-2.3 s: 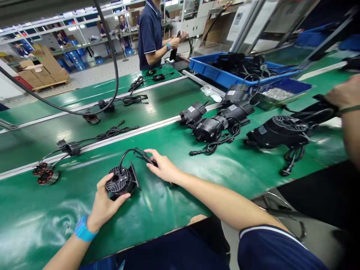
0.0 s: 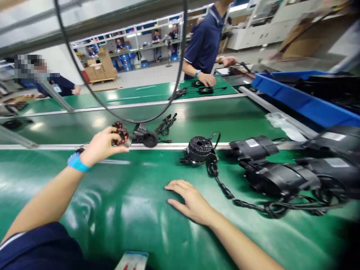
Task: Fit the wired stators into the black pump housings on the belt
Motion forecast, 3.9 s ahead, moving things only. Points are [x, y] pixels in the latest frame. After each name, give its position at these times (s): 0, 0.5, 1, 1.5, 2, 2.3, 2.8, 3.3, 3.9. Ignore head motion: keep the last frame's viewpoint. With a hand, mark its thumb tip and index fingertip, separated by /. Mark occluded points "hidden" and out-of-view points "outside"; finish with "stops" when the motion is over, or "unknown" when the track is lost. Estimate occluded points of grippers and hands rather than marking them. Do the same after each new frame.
black pump with cable: [280, 180] [280, 180] [280, 180] [280, 180] [280, 180] [290, 185] [277, 194] [258, 204] [262, 213]
wired copper stator with black cap: [120, 135] [95, 177] [98, 186] stops
left hand: [128, 149]/[120, 145] [93, 181]/[89, 183] unknown
right hand: [170, 201]/[165, 189] [169, 199]/[165, 191] [167, 197]/[164, 191] [166, 203]/[162, 198] [323, 212]/[322, 196] [336, 188]/[320, 179] [315, 197]/[313, 195] [287, 233]/[291, 218] [308, 248]/[292, 221]

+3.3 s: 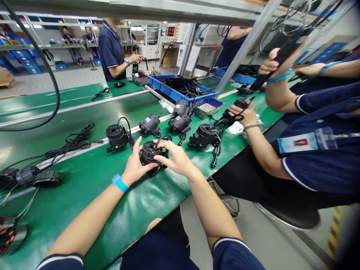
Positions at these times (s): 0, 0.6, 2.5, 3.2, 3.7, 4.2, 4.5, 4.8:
black pump with cable: [150, 152] [150, 155] [160, 143] [160, 143] [164, 142] [160, 141] [160, 142] [163, 142]
left hand: [157, 165]/[140, 138] [156, 167]/[152, 144] [153, 130]/[154, 114] [150, 130]/[141, 118] [149, 129]/[142, 117] [153, 128]/[148, 116] [151, 129]/[144, 120] [154, 129]/[143, 121]
right hand: [155, 158]/[156, 149] [161, 158]/[156, 151] [168, 110]/[155, 117] [163, 117]/[148, 118] [160, 143]/[161, 118] [153, 148]/[154, 123] [155, 148]/[155, 125] [160, 147]/[158, 127]

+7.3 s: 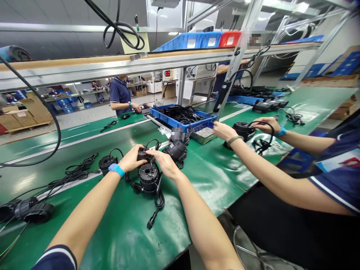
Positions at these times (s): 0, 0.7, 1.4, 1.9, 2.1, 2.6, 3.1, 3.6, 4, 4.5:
black pump with cable: [148, 177] [148, 177] [148, 178] [149, 177] [158, 175] [170, 154] stops
black pump with cable: [177, 151] [176, 149] [176, 149] [193, 151] [196, 146] [197, 150] stops
left hand: [145, 161]/[143, 149] [142, 160]/[139, 148] [152, 187]/[147, 170] [151, 189]/[146, 173] [161, 186]/[155, 169] [172, 164]/[169, 149] [173, 165]/[170, 148] [174, 173]/[172, 155] [167, 265]/[179, 241] outside/[178, 248]
right hand: [155, 153]/[146, 153] [172, 147]/[184, 142] [169, 150]/[180, 145] [186, 155]/[193, 147] [190, 154]/[197, 144] [191, 154]/[198, 145] [193, 155]/[200, 143] [190, 154]/[195, 145] [190, 154]/[195, 145] [192, 152]/[196, 142]

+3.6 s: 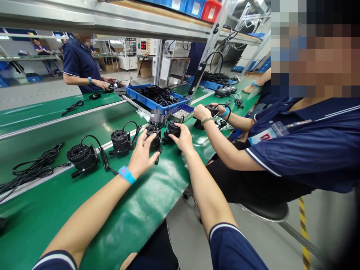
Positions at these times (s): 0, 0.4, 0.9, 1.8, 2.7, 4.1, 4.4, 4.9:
black pump with cable: [173, 130] [173, 130] [175, 129] [174, 137] [174, 137] [174, 135] [181, 144] [180, 143]
left hand: [157, 154]/[155, 137] [154, 229]/[164, 210] [157, 233]/[162, 214] stops
right hand: [170, 135]/[174, 126] [169, 134]/[174, 126] [171, 133]/[175, 123] [168, 142]/[173, 129] [168, 142]/[173, 129] [168, 139]/[180, 132] [174, 146]/[187, 139] [172, 148]/[188, 137]

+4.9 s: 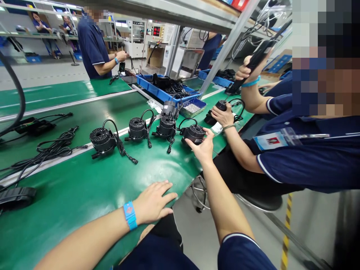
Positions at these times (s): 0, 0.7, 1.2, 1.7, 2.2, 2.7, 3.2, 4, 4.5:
black pump with cable: [194, 135] [195, 138] [196, 137] [195, 136] [196, 138] [191, 126] [192, 124] [189, 124] [189, 124]
right hand: [186, 140]/[203, 130] [190, 137]/[204, 133] [190, 140]/[201, 133] [192, 141]/[199, 130] [191, 144]/[200, 134] [186, 130]/[194, 123] [187, 128]/[194, 120] [182, 131]/[192, 117] [183, 131]/[193, 120]

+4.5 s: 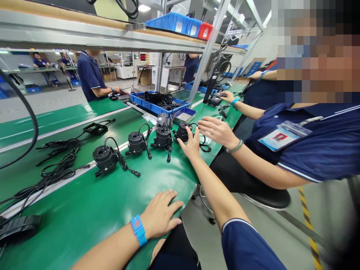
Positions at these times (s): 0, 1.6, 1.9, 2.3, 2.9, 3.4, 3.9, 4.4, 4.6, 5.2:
wired copper stator with black cap: hidden outside outside outside outside outside [24, 259] [30, 247] [30, 248] [29, 250]
wired copper stator with black cap: hidden outside outside outside outside outside [27, 232] stops
bunch of black power cables: [59, 170] [59, 170] [60, 172] [62, 169] [46, 186] [126, 188] [155, 194] [158, 185] stops
left hand: [181, 224]/[182, 204] outside outside outside outside outside [12, 251]/[21, 239] [30, 264]/[39, 253] [28, 264]/[41, 253] [27, 268]/[38, 253]
right hand: [179, 139]/[187, 128] [118, 201]/[111, 189] [63, 167]/[55, 159] [50, 171]/[57, 164] [46, 196]/[51, 187] [125, 199]/[121, 194] [145, 204]/[139, 184] [49, 234]/[48, 241] [55, 233]/[55, 241] [47, 229]/[48, 232]

